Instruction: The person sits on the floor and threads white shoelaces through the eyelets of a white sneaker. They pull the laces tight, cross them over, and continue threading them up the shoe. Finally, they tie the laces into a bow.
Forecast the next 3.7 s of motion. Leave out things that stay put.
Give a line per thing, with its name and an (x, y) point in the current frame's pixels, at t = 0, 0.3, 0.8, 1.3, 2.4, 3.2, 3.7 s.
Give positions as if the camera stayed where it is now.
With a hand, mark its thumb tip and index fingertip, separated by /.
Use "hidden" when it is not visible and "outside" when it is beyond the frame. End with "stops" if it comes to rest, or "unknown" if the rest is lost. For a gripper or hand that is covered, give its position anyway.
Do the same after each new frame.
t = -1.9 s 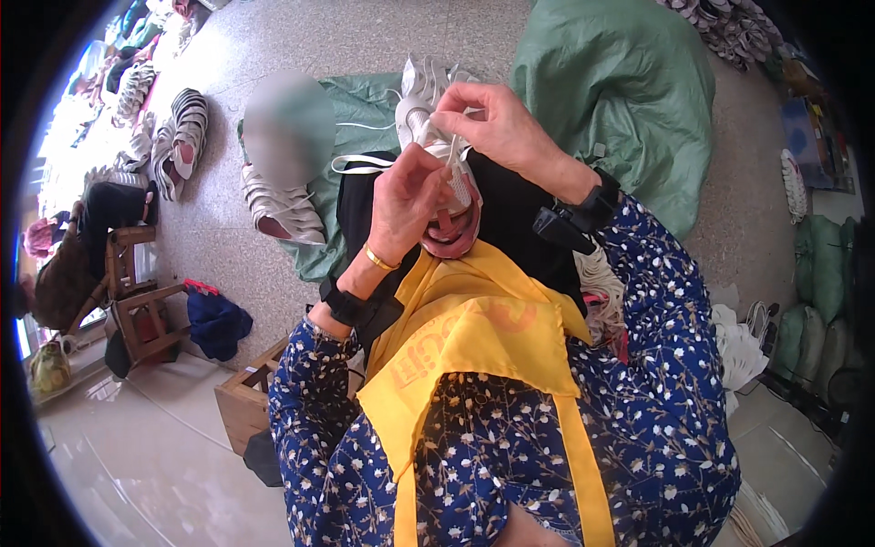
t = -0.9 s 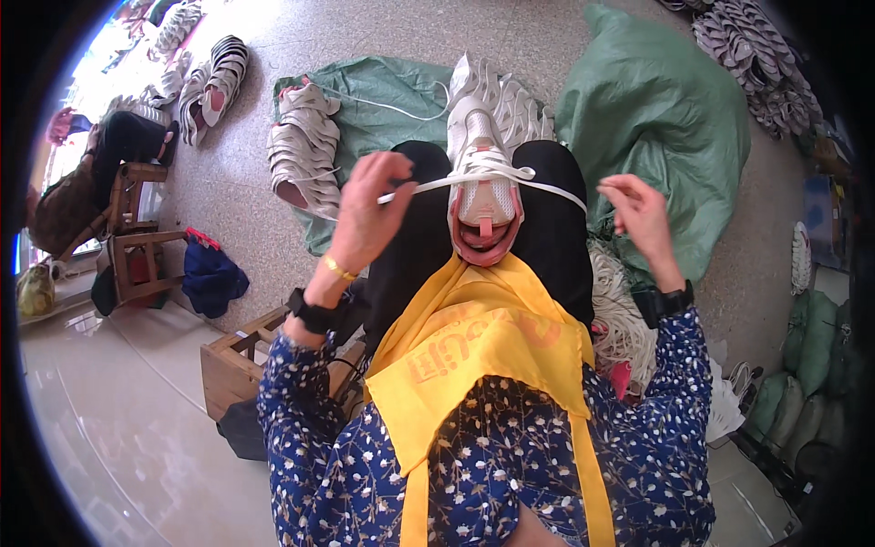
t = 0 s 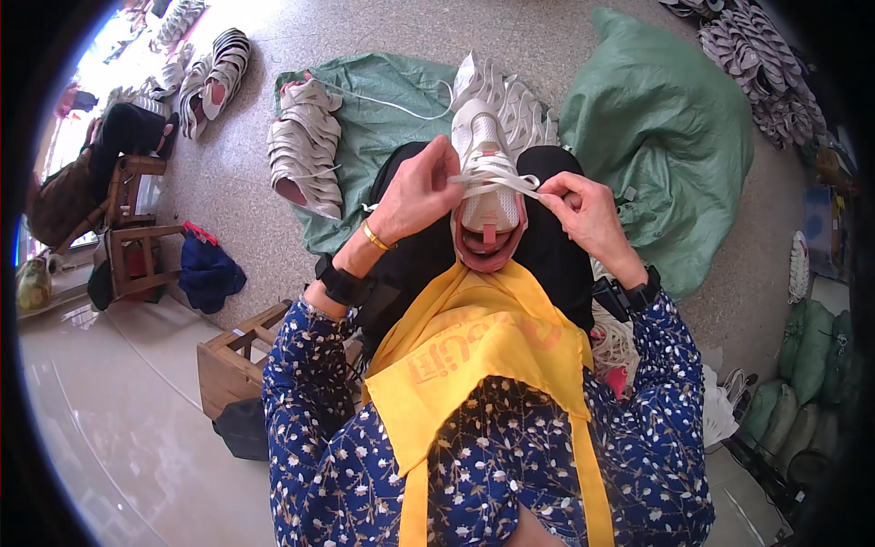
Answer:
left hand: (460, 181)/(454, 175) (454, 172)/(446, 170) (467, 180)/(456, 176) (474, 185)/(467, 172) (473, 195)/(458, 192) (436, 204)/(419, 194) (390, 219)/(374, 218)
right hand: (545, 197)/(548, 196) (545, 197)/(549, 198) (548, 198)/(556, 204) (613, 224)/(620, 233) (514, 161)/(515, 162) (518, 193)/(517, 164) (519, 196)/(526, 178)

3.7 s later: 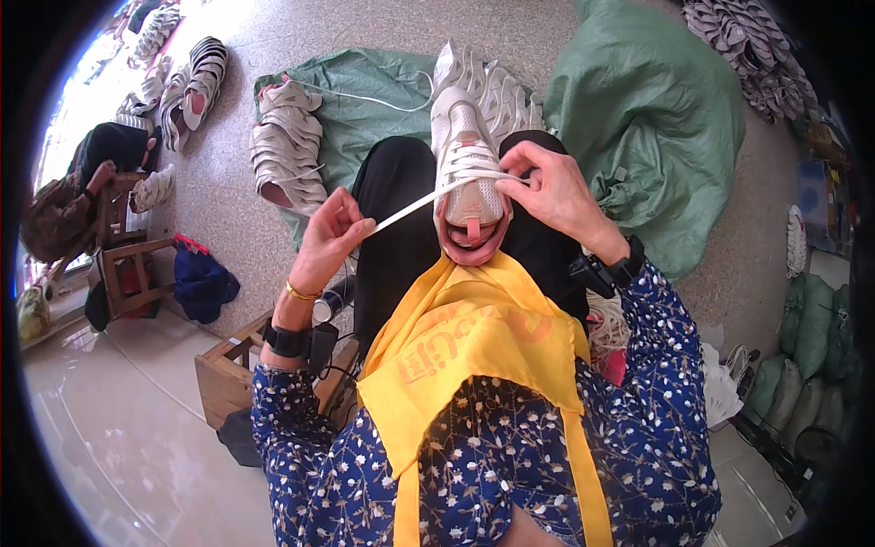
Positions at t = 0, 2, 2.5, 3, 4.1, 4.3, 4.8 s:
left hand: (373, 218)/(356, 218) (422, 191)/(413, 191) (426, 197)/(418, 196) (404, 170)/(396, 172) (391, 172)/(385, 178) (429, 186)/(423, 188) (457, 190)/(447, 185)
right hand: (503, 186)/(510, 166) (519, 127)/(523, 122) (457, 125)/(452, 123) (470, 152)/(467, 164) (551, 139)/(569, 165) (569, 153)/(586, 178) (483, 183)/(481, 177)

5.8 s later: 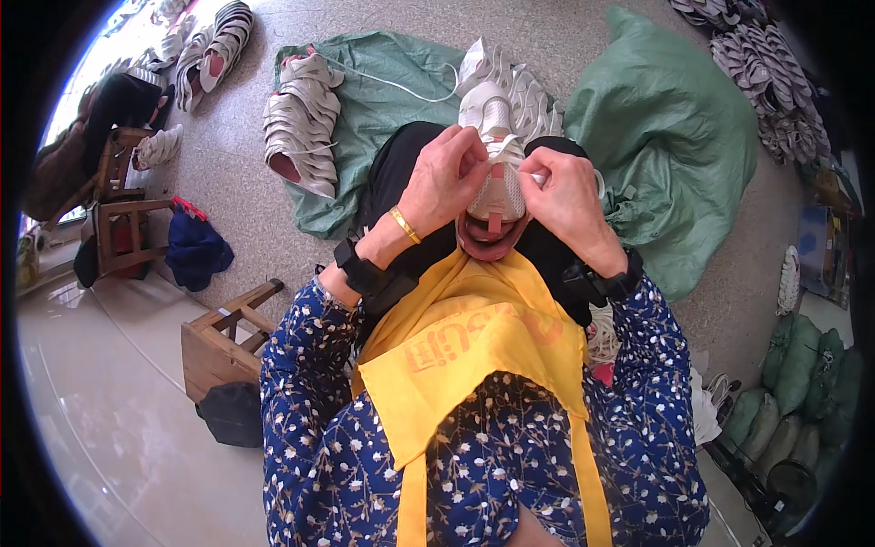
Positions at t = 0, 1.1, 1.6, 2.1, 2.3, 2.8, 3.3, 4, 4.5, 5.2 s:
white shoelace: (503, 153) (500, 147) (496, 145) (491, 147) (486, 160) (466, 168) (489, 161) (523, 157) (493, 154) (473, 167)
left hand: (490, 165)/(478, 160) (478, 172)/(475, 163) (482, 165)/(474, 157) (462, 159)/(457, 152) (374, 165)/(368, 163) (261, 247)/(254, 242) (448, 169)/(444, 159) (506, 158)/(500, 147) (430, 133)/(418, 131) (379, 129)/(360, 135)
right hand: (526, 172)/(528, 174) (502, 167)/(504, 168) (500, 160)/(504, 164) (509, 161)/(509, 163) (539, 159)/(540, 159) (499, 146)/(491, 134) (514, 161)/(515, 155) (563, 161)/(555, 157) (582, 168)/(570, 165) (530, 193)/(526, 192)

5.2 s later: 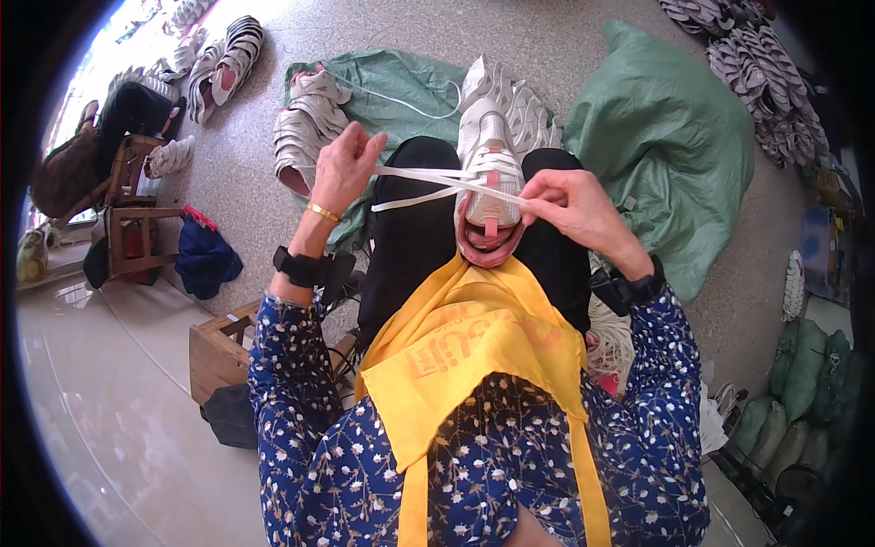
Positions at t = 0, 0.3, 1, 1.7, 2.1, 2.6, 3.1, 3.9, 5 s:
white shoelace: (472, 179) (495, 163) (487, 166) (489, 165) (493, 164) (495, 164) (499, 163) (496, 164) (494, 169)
left hand: (382, 144)/(365, 149) (482, 195)/(486, 184) (466, 181)/(460, 183) (470, 182)/(464, 181) (476, 179)/(468, 179) (479, 177)/(472, 176) (485, 179)/(479, 180) (469, 169)/(463, 159) (457, 184)/(453, 176)
right hand: (527, 203)/(523, 203) (492, 202)/(494, 201) (497, 231)/(494, 224) (506, 223)/(505, 219) (506, 226)/(505, 221) (512, 196)/(514, 194) (510, 174)/(511, 168) (535, 163)/(537, 167) (652, 178)/(659, 165)

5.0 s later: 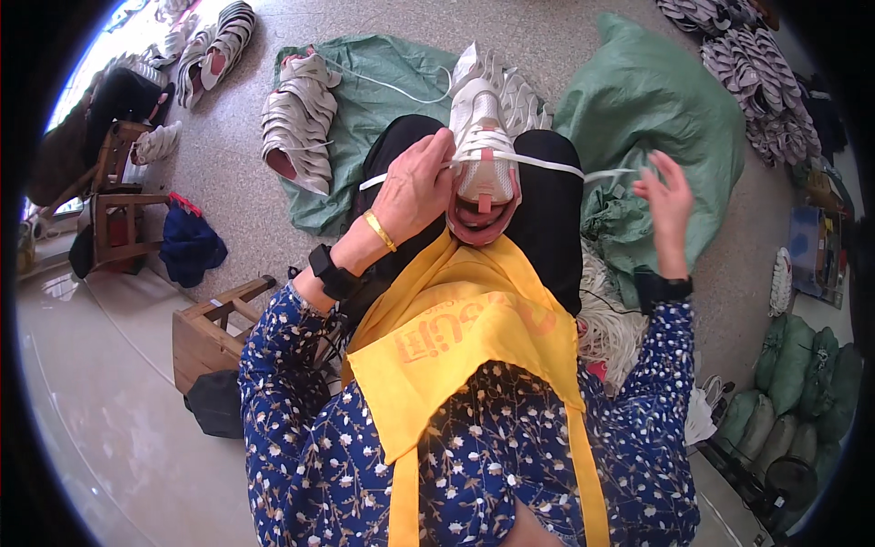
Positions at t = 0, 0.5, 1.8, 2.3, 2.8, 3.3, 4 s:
left hand: (451, 165)/(447, 156) (435, 150)/(426, 149) (243, 179)/(236, 180) (257, 102)/(255, 104) (421, 198)/(412, 196) (434, 161)/(429, 161) (438, 160)/(431, 162)
right hand: (647, 167)/(653, 154) (547, 157)/(548, 155) (662, 210)/(659, 207) (616, 179)/(617, 186) (533, 178)/(532, 181) (528, 167)/(528, 162) (522, 169)/(530, 169)

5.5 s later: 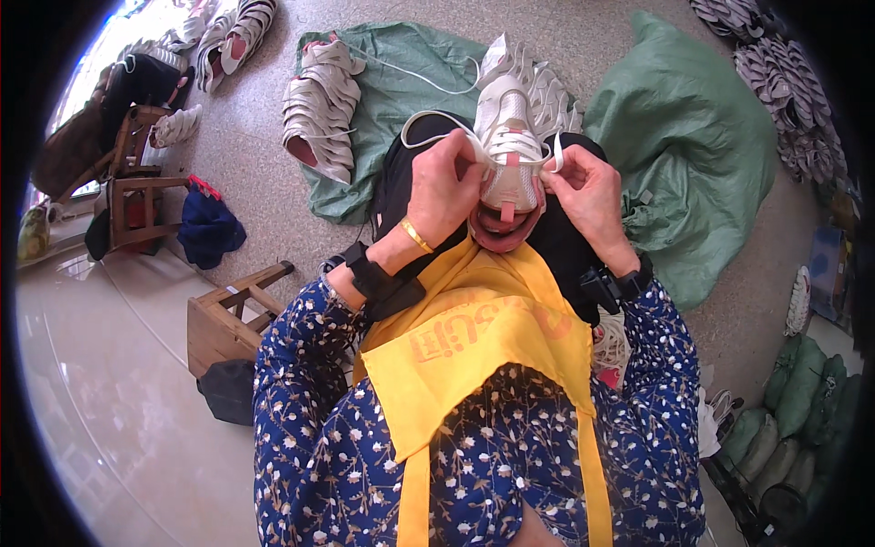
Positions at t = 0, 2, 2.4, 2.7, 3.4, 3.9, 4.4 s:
white shoelace: (511, 149) (505, 136) (491, 138) (471, 125) (535, 158) (547, 134) (515, 161)
left hand: (480, 164)/(470, 161) (486, 161)/(480, 152) (483, 159)/(480, 151) (482, 158)/(479, 152) (484, 161)/(477, 154) (522, 167)/(523, 167) (332, 145)/(334, 158)
right hand: (544, 171)/(551, 169) (530, 181)/(535, 178) (504, 162)/(509, 156) (496, 165)/(504, 156) (605, 172)/(610, 179) (588, 104)/(577, 117) (673, 214)/(668, 224)

